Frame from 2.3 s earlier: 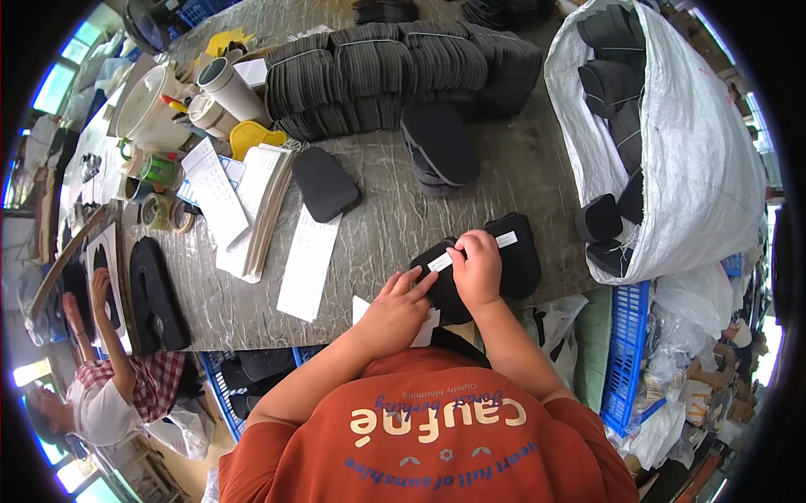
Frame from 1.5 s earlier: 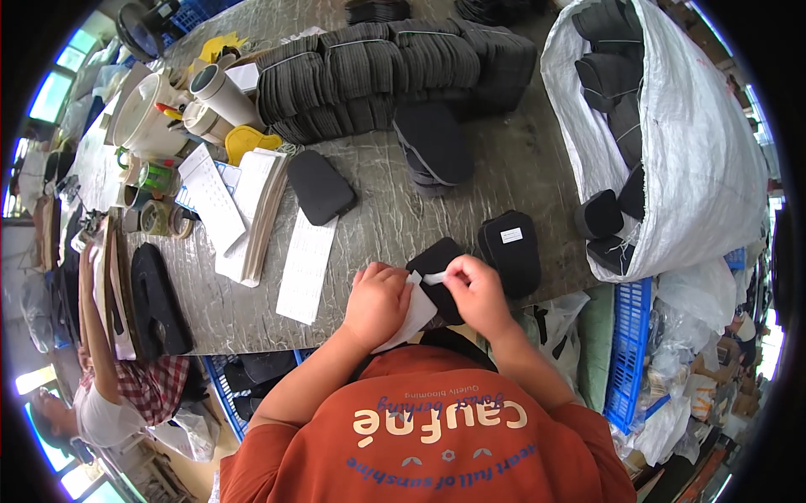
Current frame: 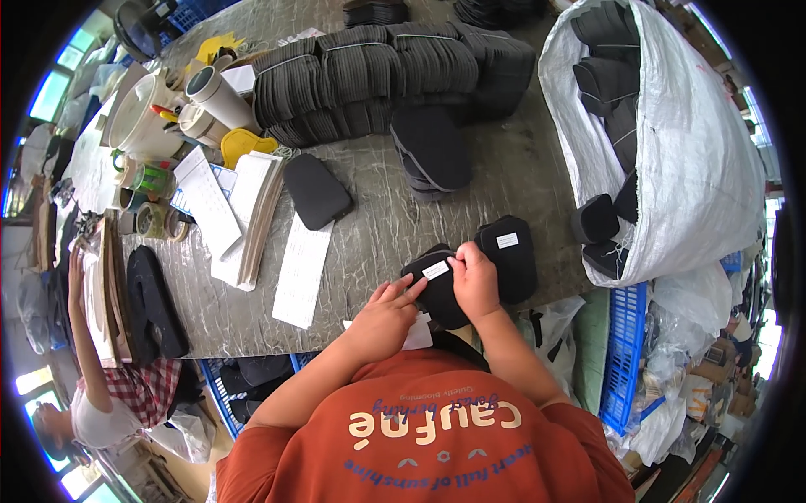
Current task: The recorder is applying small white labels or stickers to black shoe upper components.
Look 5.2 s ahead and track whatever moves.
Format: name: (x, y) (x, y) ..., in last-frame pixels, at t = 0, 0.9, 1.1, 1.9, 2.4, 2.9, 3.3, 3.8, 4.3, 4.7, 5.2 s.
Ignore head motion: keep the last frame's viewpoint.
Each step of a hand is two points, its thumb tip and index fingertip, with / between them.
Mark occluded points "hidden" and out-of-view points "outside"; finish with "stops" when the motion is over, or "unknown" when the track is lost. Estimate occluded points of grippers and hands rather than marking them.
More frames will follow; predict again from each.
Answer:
white label backing sheet: (411, 332) (405, 329) (396, 332) (400, 332) (399, 325) (404, 332) (409, 320) (412, 299) (401, 304) (404, 335) (413, 328)
black shoe upper piece: (440, 288) (510, 255) (510, 255) (510, 255) (510, 255) (510, 255) hidden hidden hidden hidden hidden
black shoe upper piece: hidden (429, 282) (429, 282) (429, 282) (429, 282) (456, 286) (505, 244) (523, 232) stops
small white label: (436, 269) (507, 231) (507, 231) (507, 231) (507, 231) (507, 231) hidden hidden hidden hidden hidden
small white label: hidden (424, 294) (437, 269) (429, 269) (432, 265) (454, 270) (503, 239) (516, 221) stops
left hand: (408, 322)/(408, 316) (407, 287)/(390, 306) (407, 303)/(389, 310) (426, 322)/(416, 310) (434, 312)/(423, 304) (411, 316)/(406, 309) (412, 288)/(407, 288) (401, 262)/(391, 278) (397, 279)/(384, 283) (410, 315)/(404, 308) (416, 315)/(409, 306)
right hand: (453, 256)/(462, 256) (433, 286)/(441, 287) (449, 267)/(454, 268) (438, 263)/(444, 261) (445, 253)/(451, 246) (472, 252)/(480, 253) (479, 275)/(495, 238) (418, 301)/(424, 280) (422, 294)/(430, 285) (446, 260)/(448, 261) (434, 263)/(438, 263)

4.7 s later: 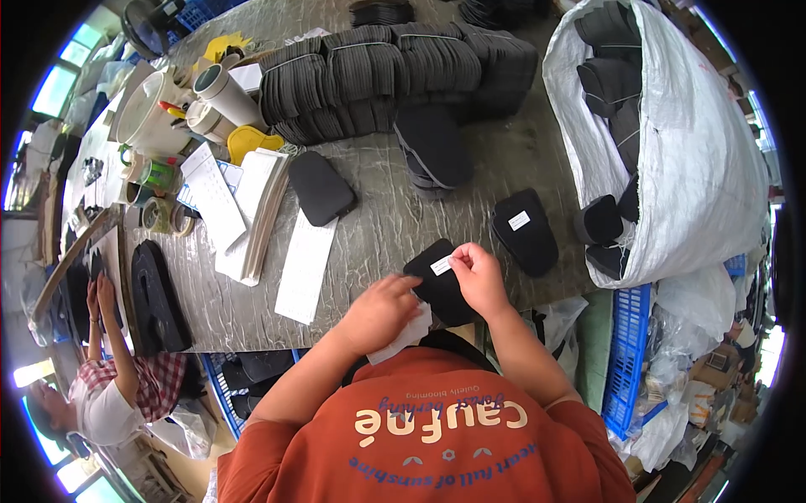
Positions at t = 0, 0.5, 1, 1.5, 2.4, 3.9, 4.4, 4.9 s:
black shoe upper piece: (438, 282) (438, 282) (438, 282) (438, 283) (526, 234) stops
small white label: (442, 265) (432, 267) (433, 265) (434, 266) (521, 220) stops
right hand: (448, 260)/(451, 260) (437, 262)/(441, 262) (437, 261)/(448, 247) (448, 252)/(457, 251) (446, 266)/(450, 266) (440, 266)/(448, 260) (440, 260)/(452, 252) (461, 252)/(470, 253)

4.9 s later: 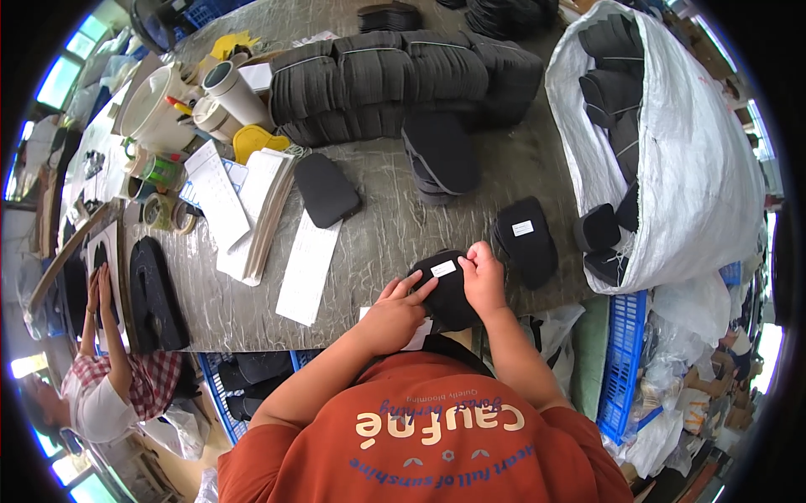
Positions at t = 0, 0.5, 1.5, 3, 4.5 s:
white label backing sheet: (413, 334) (424, 312) (394, 326) (408, 317) (387, 335)
black shoe upper piece: (445, 288) (527, 240) (527, 240) hidden hidden
small white label: (443, 268) (523, 225) (523, 225) hidden hidden
small white label: hidden hidden (435, 280) (536, 190) (536, 190)
left hand: (418, 322)/(416, 317) (420, 294)/(418, 290) (423, 326)/(418, 317) (412, 292)/(401, 298) (415, 332)/(407, 319)
right hand: (462, 257)/(470, 258) (468, 275)/(474, 265) (443, 276)/(447, 275) (425, 287)/(426, 284) (428, 276)/(431, 276)

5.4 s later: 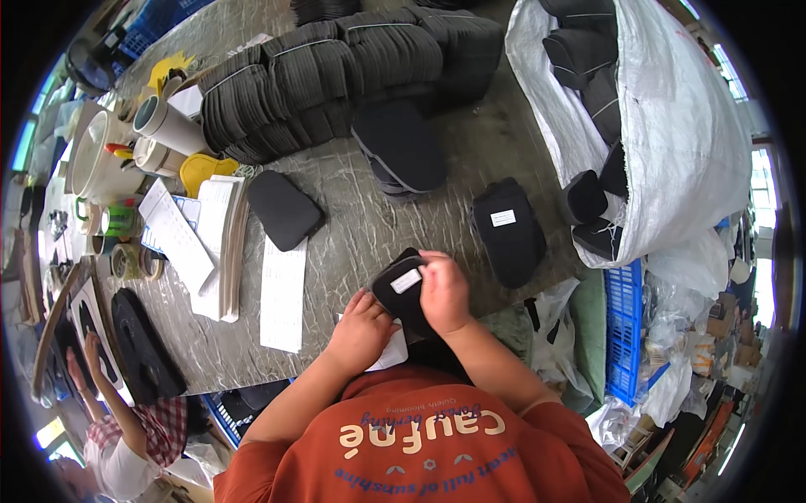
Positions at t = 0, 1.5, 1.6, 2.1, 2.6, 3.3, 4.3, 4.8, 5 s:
white label backing sheet: (388, 348) (380, 297) (379, 296) (365, 337) (354, 338) (349, 335) (362, 345) (379, 332) (352, 345)
black shoe upper piece: (408, 292) (488, 202) stops
black shoe upper piece: hidden (378, 284) (378, 284) (378, 284) (378, 284) (378, 284) (462, 245) (483, 227) (483, 227)
small white label: (405, 280) (488, 194) (488, 194) (488, 194) (488, 194) (488, 194) (488, 194) hidden hidden
small white label: hidden hidden hidden (396, 287) (394, 282) (394, 279) (468, 224) (479, 209) (479, 209)
left hand: (392, 329)/(383, 320) (374, 291)/(366, 273) (373, 298)/(366, 282) (365, 321)/(353, 320) (387, 337)/(379, 326) (388, 332)/(383, 322) (388, 336)/(382, 331) (374, 318)/(365, 319) (392, 338)/(381, 333)
right hand: (423, 268)/(427, 266) (387, 310)/(388, 292) (385, 307)/(388, 290) (402, 289)/(403, 289) (400, 278)/(402, 278) (399, 275)/(413, 254) (482, 220)/(491, 221) (402, 290)/(408, 289) (402, 282)/(406, 280)

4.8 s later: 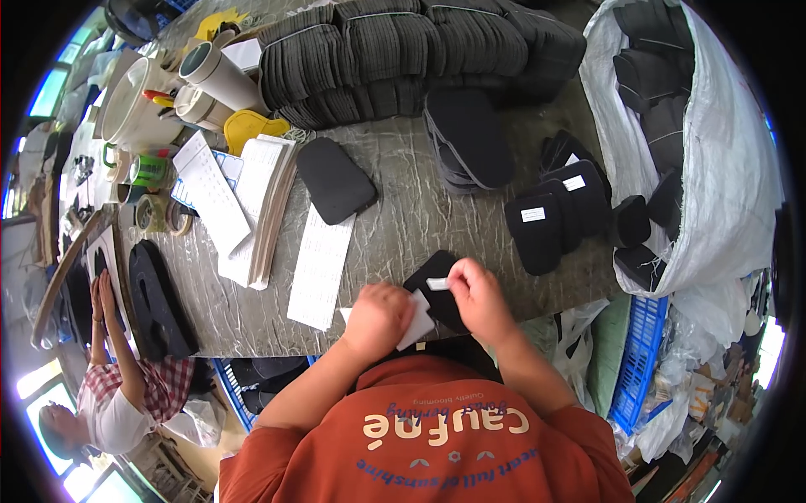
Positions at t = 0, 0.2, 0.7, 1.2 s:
white label backing sheet: (413, 321) (383, 330) stops
left hand: (410, 306)/(400, 306) (425, 329)/(415, 322) stops
right hand: (445, 283)/(450, 282) (444, 274)/(448, 272) (440, 276)/(444, 276) (441, 269)/(455, 258)

